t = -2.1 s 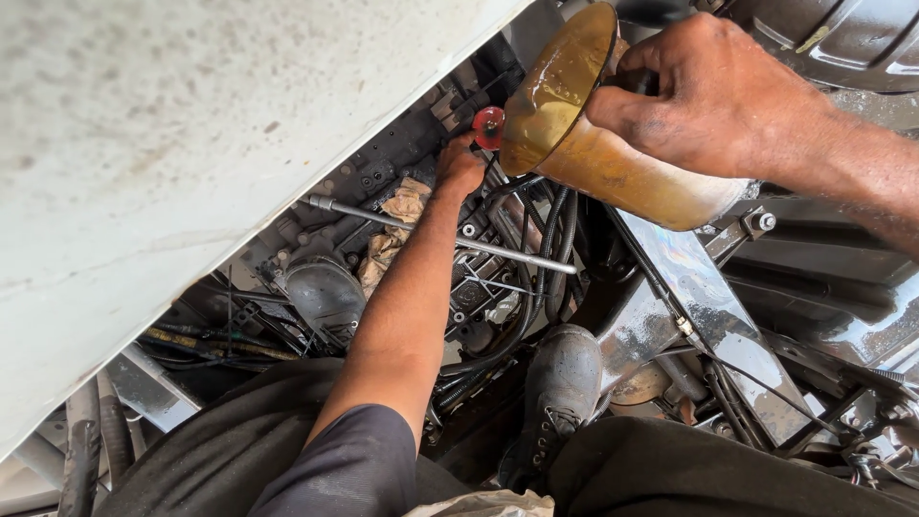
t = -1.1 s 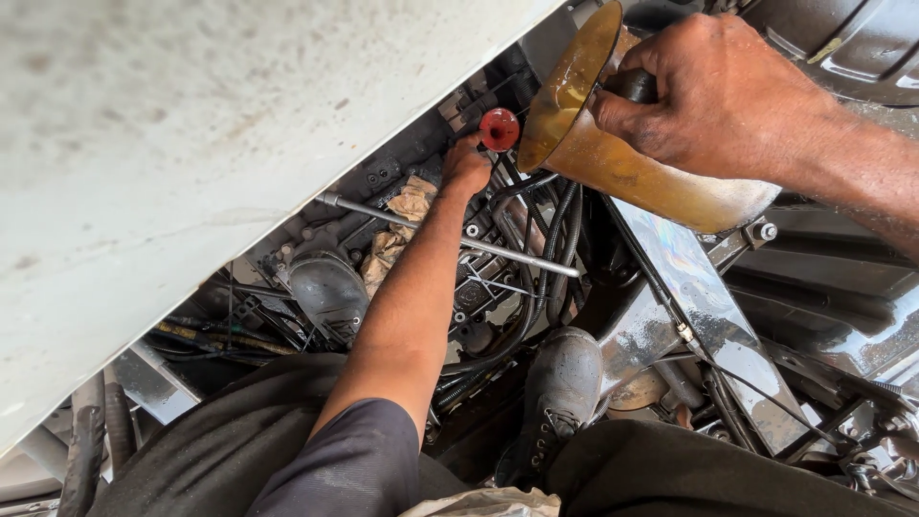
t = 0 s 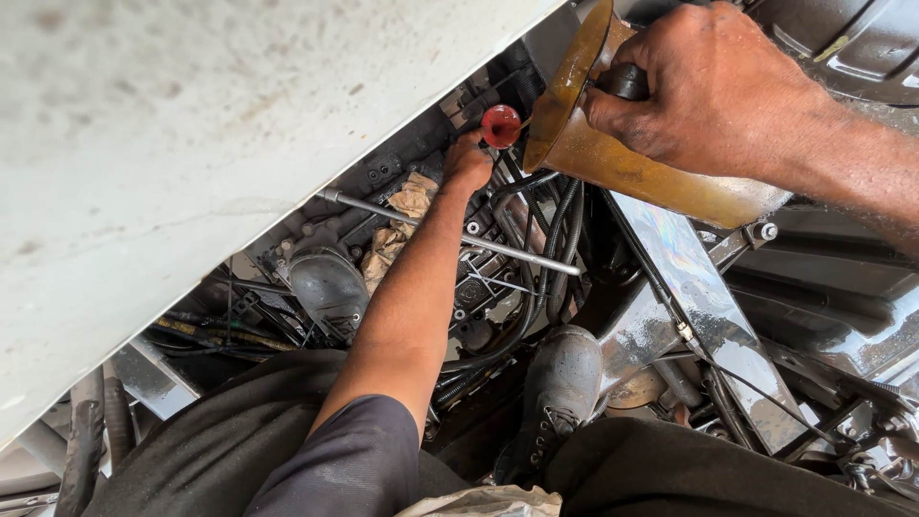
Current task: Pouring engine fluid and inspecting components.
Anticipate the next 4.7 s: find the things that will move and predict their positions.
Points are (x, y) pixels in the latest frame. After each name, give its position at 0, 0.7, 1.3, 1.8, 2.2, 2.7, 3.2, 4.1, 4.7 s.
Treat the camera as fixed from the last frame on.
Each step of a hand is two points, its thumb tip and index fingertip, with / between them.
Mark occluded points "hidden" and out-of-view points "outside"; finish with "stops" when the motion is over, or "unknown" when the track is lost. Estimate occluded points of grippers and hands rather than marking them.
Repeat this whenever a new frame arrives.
yellow translucent measuring jug: (639, 155) (626, 150) (616, 150) (611, 149) (743, 125) (623, 195) (675, 214) outside outside
left hand: (483, 159)/(482, 128) (484, 160)/(482, 129) (484, 158)/(483, 130) (486, 161)/(485, 133) (473, 165)/(466, 154) (475, 177)/(478, 155) (478, 191)/(478, 169) (397, 164)/(395, 152) (405, 156)/(399, 130)
right hand: (606, 113)/(631, 91) (592, 120)/(613, 79) (590, 119)/(611, 84) (585, 121)/(609, 92) (565, 149)/(593, 127) (614, 173)/(635, 142) (748, 203)/(722, 224) outside outside

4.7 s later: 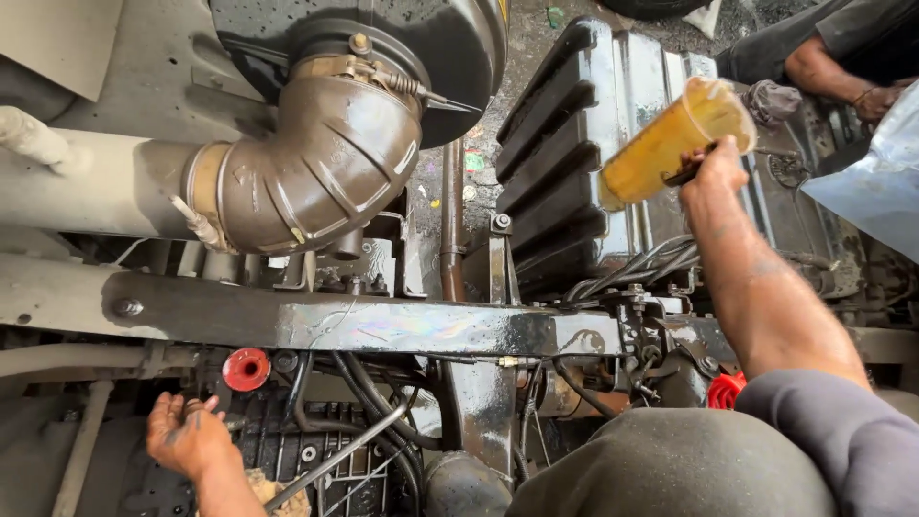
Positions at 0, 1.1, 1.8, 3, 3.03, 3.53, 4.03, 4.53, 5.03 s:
yellow translucent measuring jug: (675, 141) (710, 120) (695, 139) (695, 169) (686, 170) (701, 154) (714, 139) (768, 122) (768, 122)
left hand: (194, 400)/(171, 388) (143, 396)/(171, 399) (175, 420)/(150, 411) (254, 343)/(233, 332) (260, 340)/(237, 330) (265, 318)/(248, 309) (169, 380)/(147, 368) (153, 411)/(127, 407) unknown
right hand: (722, 138)/(710, 141) (715, 125)/(688, 139) (715, 140)/(696, 155) (598, 155)/(597, 171) (587, 157)/(586, 173) (564, 161)/(564, 177) (717, 147)/(710, 164) (670, 131)/(720, 134) (620, 99)/(641, 92)

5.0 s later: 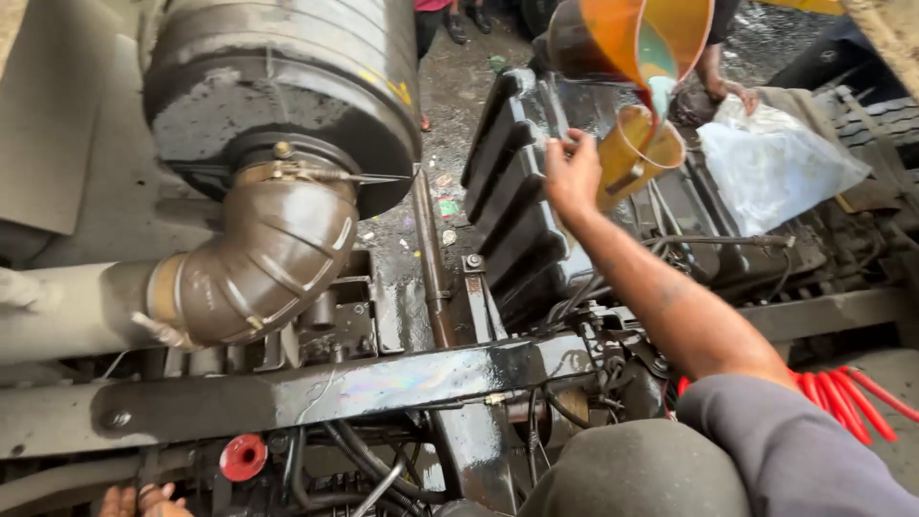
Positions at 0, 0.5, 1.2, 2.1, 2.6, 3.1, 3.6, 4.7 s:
right hand: (553, 141)/(572, 131) (569, 150)/(566, 151) (539, 116)/(531, 117) (526, 86)/(507, 67) (510, 119)/(497, 104) (526, 115)/(508, 103) (576, 39)/(558, 16) (567, 118)/(545, 121)

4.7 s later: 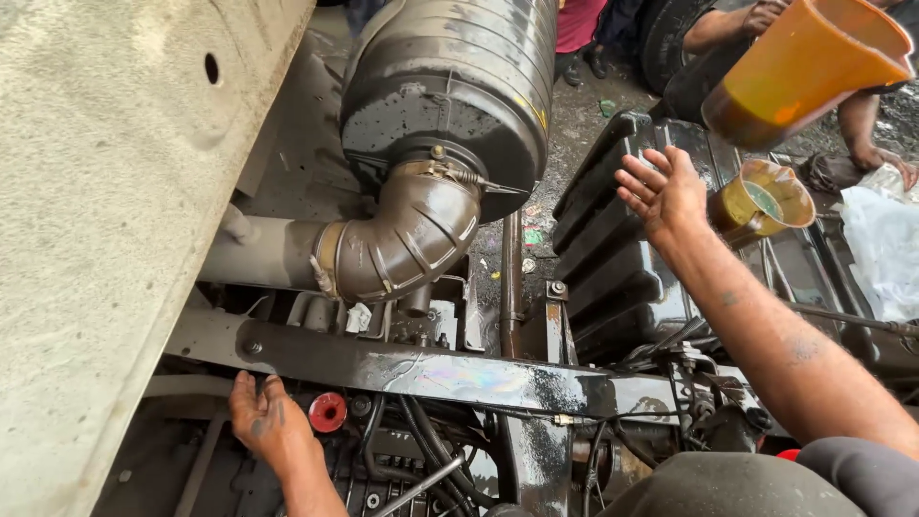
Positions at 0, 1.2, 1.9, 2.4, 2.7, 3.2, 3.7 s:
yellow translucent measuring jug: (754, 205) (726, 198) (735, 193) stops
left hand: (270, 379)/(244, 372) (262, 375)/(239, 370) (265, 375)/(242, 363) (259, 362)/(241, 351) (344, 276)/(276, 265) (446, 125)/(386, 66) (447, 117)/(378, 79)
right hand: (671, 149)/(646, 150) (768, 211)/(761, 227) (676, 128)/(666, 125) (661, 75)/(646, 69) (664, 34)/(651, 34) outside outside

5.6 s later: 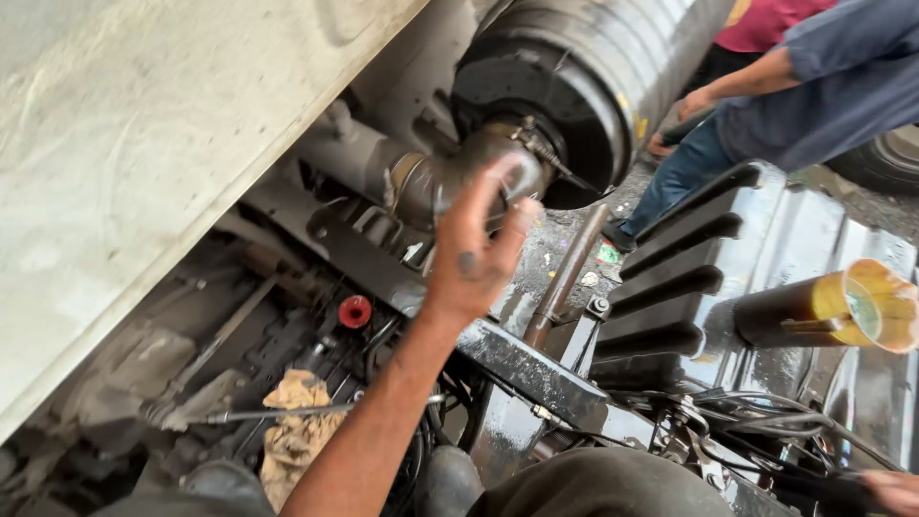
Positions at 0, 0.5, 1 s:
black-handled screwdriver: hidden outside (848, 466)
left hand: (529, 200)/(520, 159) (800, 499)/(904, 366) (830, 417)/(899, 336)

